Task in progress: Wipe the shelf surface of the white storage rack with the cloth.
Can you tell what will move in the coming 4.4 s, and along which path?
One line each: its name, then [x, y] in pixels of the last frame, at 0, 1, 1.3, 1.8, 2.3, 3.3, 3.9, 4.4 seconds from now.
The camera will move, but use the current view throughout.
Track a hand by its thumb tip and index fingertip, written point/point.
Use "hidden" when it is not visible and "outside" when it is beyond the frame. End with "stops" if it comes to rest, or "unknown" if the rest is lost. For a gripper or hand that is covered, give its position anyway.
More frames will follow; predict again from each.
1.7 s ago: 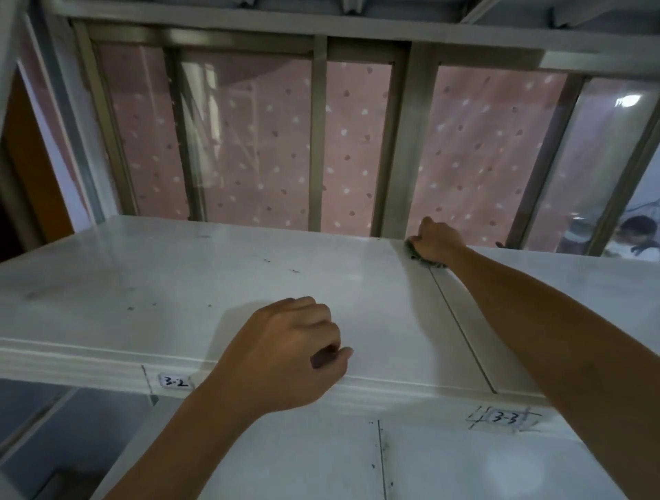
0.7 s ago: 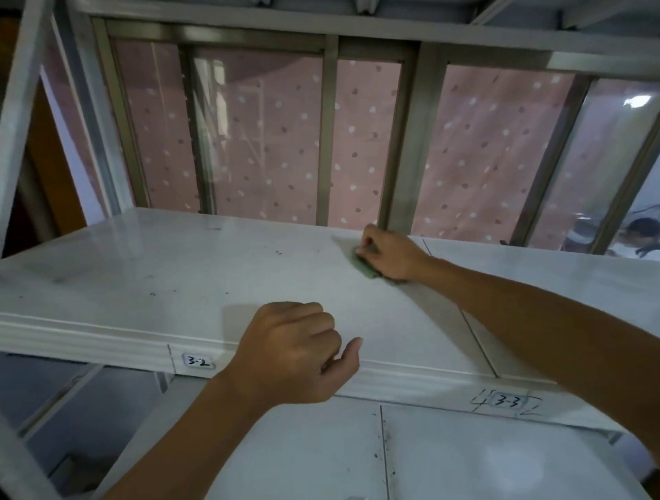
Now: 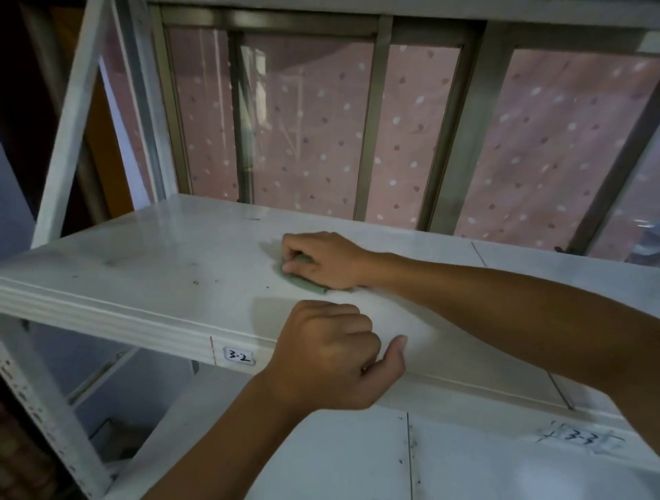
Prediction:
green cleaning cloth: [304, 278] [263, 268] [263, 279] [291, 225] [187, 286] [228, 222] [183, 247] [200, 208]
left hand: [392, 324]/[349, 363] [207, 327]/[186, 321] [191, 323]/[172, 314] [157, 288]/[159, 323] [149, 290]/[165, 320] [154, 290]/[164, 322] [135, 303]/[125, 322] [85, 307]/[93, 305]
right hand: [286, 265]/[299, 263] [244, 255]/[256, 253] [246, 265]/[253, 265] [281, 205]/[292, 208] [165, 283]/[175, 275] [210, 207]/[223, 210] [164, 229]/[175, 229] [185, 192]/[198, 194]

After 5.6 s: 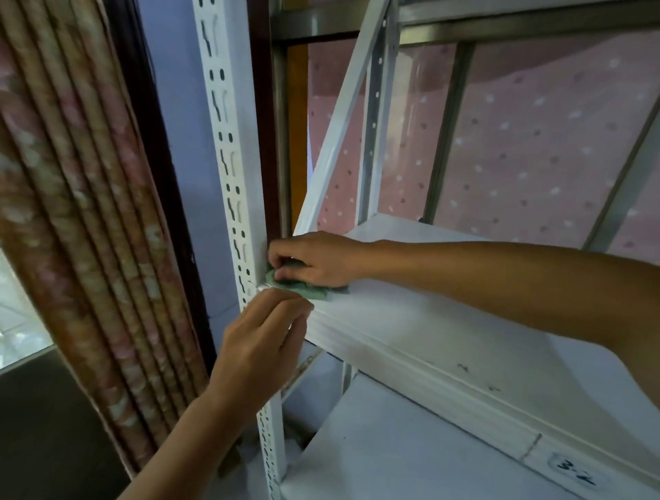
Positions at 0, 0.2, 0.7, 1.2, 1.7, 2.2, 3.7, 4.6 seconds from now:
green cleaning cloth: [299, 285] [298, 290] [396, 354] [491, 413] outside outside [392, 340] [379, 219]
left hand: [300, 307]/[302, 306] [299, 309]/[295, 305] [339, 264]/[342, 306] [455, 262]/[462, 304] [554, 332]/[515, 367] [624, 371]/[581, 412] [349, 280]/[325, 304] [350, 254]/[331, 282]
right hand: [276, 275]/[282, 271] [277, 280]/[281, 288] [350, 332]/[365, 347] [436, 373]/[481, 384] [623, 433]/outside outside [401, 343]/[411, 330] [388, 222]/[385, 221]

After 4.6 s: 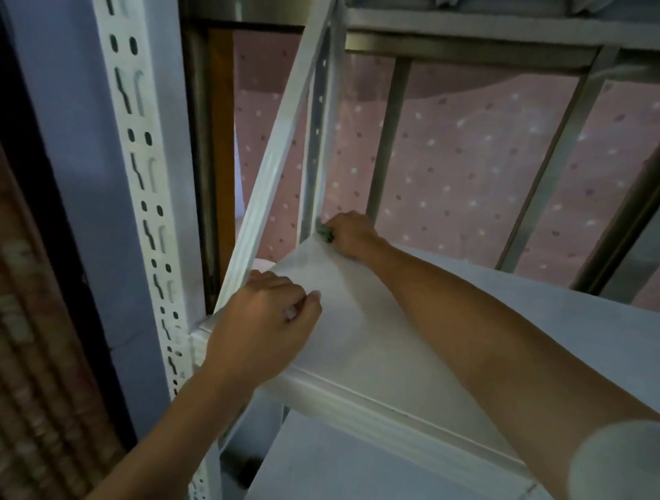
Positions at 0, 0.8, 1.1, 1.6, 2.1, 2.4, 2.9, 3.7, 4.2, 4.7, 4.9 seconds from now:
green cleaning cloth: [326, 233] [301, 353] [361, 252] [334, 366] [455, 272] [425, 379] [585, 312] outside outside outside outside
left hand: [311, 287]/[289, 322] [268, 259]/[297, 288] [332, 303]/[322, 317] [325, 284]/[320, 302] [380, 310]/[356, 330] [391, 314]/[365, 341] [563, 443]/[538, 448] outside outside/[653, 477] outside/[561, 481] outside/[543, 468]
right hand: [336, 237]/[332, 235] [334, 335]/[302, 333] [378, 264]/[366, 254] [362, 364]/[339, 350] [470, 283]/[453, 269] [449, 394]/[429, 368] [610, 318]/[587, 304] outside outside outside outside

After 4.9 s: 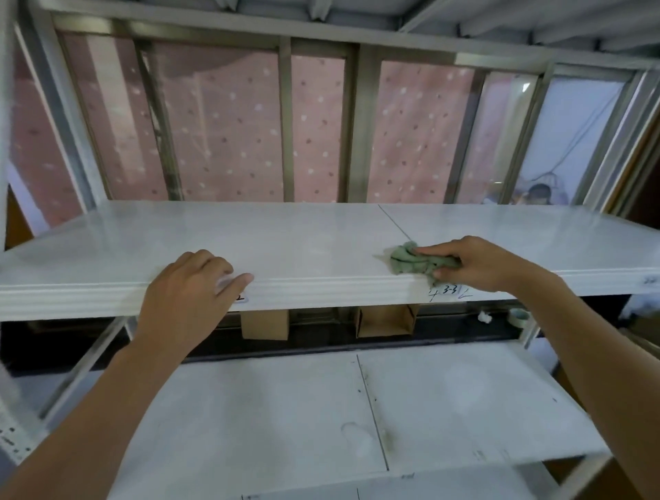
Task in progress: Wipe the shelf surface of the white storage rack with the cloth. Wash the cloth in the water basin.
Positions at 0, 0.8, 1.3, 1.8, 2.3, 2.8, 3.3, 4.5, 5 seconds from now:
green cleaning cloth: [419, 262] [301, 266] [191, 269] [10, 278] outside outside [180, 276] outside outside
left hand: [245, 275]/[221, 279] [126, 285]/[120, 292] [39, 309]/[39, 309] outside outside outside [167, 266]/[160, 254] outside outside
right hand: [435, 273]/[414, 248] [319, 277]/[294, 255] [212, 278]/[173, 256] [41, 277]/outside outside outside [206, 249]/[177, 276] outside outside

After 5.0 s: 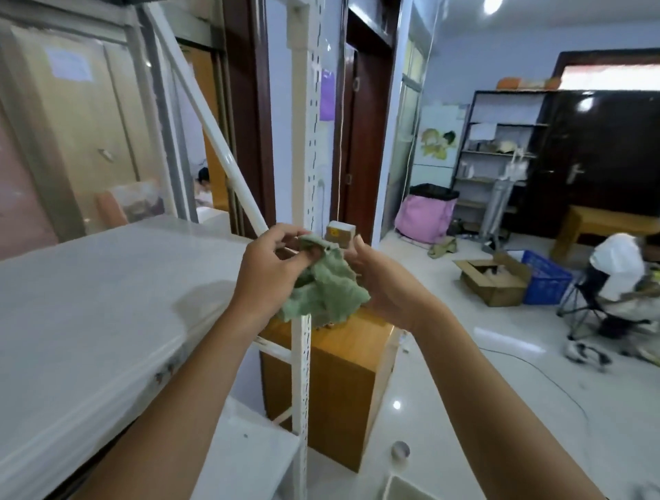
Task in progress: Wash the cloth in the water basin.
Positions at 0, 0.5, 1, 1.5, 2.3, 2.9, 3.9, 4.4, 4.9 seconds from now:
green cleaning cloth: [325, 282] [449, 268] [500, 287] [488, 299] [446, 420] outside outside outside outside
left hand: [320, 246]/[318, 235] [466, 265]/[447, 248] [505, 269]/[502, 271] [496, 286]/[494, 287] [439, 417]/[434, 411] outside outside outside outside
right hand: [350, 242]/[329, 268] [462, 264]/[454, 257] [528, 279]/[533, 277] [492, 299]/[494, 298] [454, 421]/[455, 422] outside outside outside outside

